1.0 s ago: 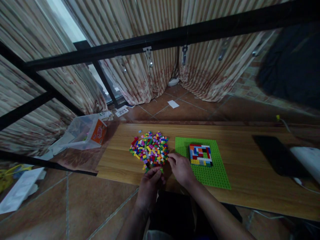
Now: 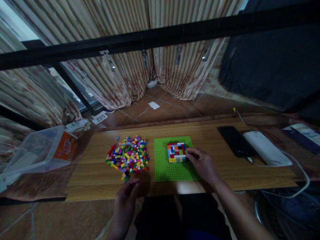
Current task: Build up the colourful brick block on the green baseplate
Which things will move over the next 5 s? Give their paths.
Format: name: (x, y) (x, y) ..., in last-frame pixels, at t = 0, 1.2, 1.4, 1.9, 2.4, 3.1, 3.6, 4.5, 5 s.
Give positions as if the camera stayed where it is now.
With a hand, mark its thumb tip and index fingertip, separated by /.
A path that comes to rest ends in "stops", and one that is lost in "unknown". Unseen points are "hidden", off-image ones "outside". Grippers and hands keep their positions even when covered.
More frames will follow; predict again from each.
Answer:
small white brick: hidden hidden hidden hidden hidden (139, 172) (136, 173) (185, 152) (186, 151)
left hand: (141, 184)/(139, 181) (136, 178)/(135, 176) (134, 180)/(134, 177) (117, 179)/(118, 176) (114, 174)/(116, 170) (115, 174)/(117, 171) (114, 174)/(117, 172) stops
right hand: (187, 153)/(185, 151) (185, 148)/(185, 149) (185, 149)/(186, 148) (144, 175)/(141, 175) (146, 168)/(145, 169) (141, 173)/(139, 172) (139, 175)/(138, 178) (187, 154)/(185, 153) (187, 154)/(187, 151)

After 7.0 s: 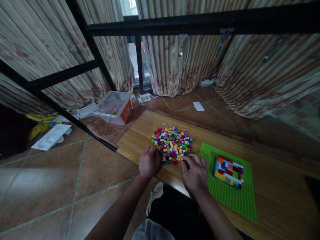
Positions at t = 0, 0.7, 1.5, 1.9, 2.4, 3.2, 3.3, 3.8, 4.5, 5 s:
green baseplate with colourful brick block: (227, 177) (227, 177) (227, 177) (227, 177) (227, 177) (227, 177) (227, 177) (234, 176) (239, 181) (249, 184)
small white brick: hidden (182, 162) (248, 187) (242, 180) (242, 180) (240, 176) (239, 176) hidden hidden hidden
right hand: (183, 161)/(182, 159) (184, 165)/(181, 164) (248, 187)/(249, 187) (245, 182)/(243, 181) (248, 184)/(241, 182) (242, 174)/(238, 178) (242, 175)/(238, 179) (242, 163)/(239, 158) (225, 174)/(229, 156) (247, 188)/(238, 158)

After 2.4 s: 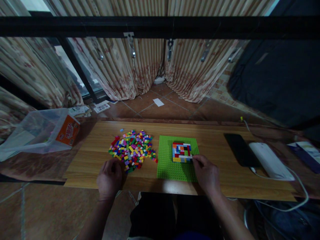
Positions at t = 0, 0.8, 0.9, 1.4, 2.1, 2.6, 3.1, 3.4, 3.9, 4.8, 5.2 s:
green baseplate with colourful brick block: (181, 157) (181, 157) (181, 157) (182, 159) (189, 159) (196, 159) (189, 162) (183, 161) stops
right hand: (195, 159)/(192, 159) (190, 153)/(190, 157) (190, 154)/(190, 157) (185, 145)/(185, 141) (181, 158)/(180, 142) (196, 162)/(186, 141) (193, 164)/(176, 147) (186, 164)/(169, 147) (158, 165)/(150, 153) (131, 152)/(131, 148) (130, 150)/(131, 148)

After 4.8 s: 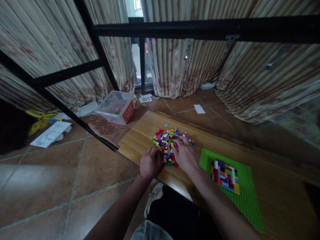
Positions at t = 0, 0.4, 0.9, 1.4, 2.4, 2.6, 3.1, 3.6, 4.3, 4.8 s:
yellow brick: hidden hidden (177, 156) (225, 190) (230, 177) stops
right hand: (174, 147)/(173, 143) (172, 145)/(173, 143) (177, 155)/(177, 154) (228, 197)/(223, 186) (234, 182)/(229, 179) (234, 183)/(229, 178) (236, 185)/(227, 179) (239, 192)/(231, 181) (188, 175)/(182, 170) (168, 155)/(166, 152)

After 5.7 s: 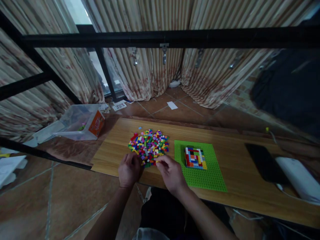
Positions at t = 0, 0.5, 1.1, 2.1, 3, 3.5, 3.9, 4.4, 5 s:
small pale yellow brick: (157, 163) (201, 168) (202, 163) (197, 158) (197, 158) (202, 159) (200, 159) (200, 160) hidden
right hand: (159, 162)/(155, 164) (203, 170)/(198, 166) (204, 163)/(200, 162) (200, 158)/(197, 159) (199, 158)/(197, 160) (205, 158)/(204, 158) (200, 159)/(202, 161) (205, 158)/(204, 160) (162, 171)/(158, 171)

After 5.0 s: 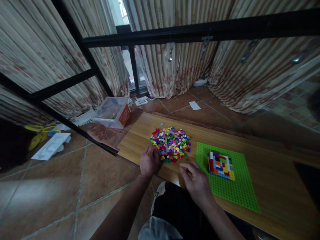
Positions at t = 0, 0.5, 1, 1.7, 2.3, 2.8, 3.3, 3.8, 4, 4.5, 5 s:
grey brick: hidden (167, 147) (173, 147) (224, 179) (225, 171) (224, 169) (223, 168) (225, 170) (225, 170) hidden hidden
right hand: (183, 169)/(178, 167) (166, 152)/(165, 145) (173, 149)/(172, 144) (230, 181)/(226, 177) (228, 171)/(226, 170) (225, 167)/(226, 171) (223, 167)/(226, 174) (255, 174)/(246, 180) (247, 177)/(239, 177) (215, 177)/(210, 174) (183, 155)/(177, 154)

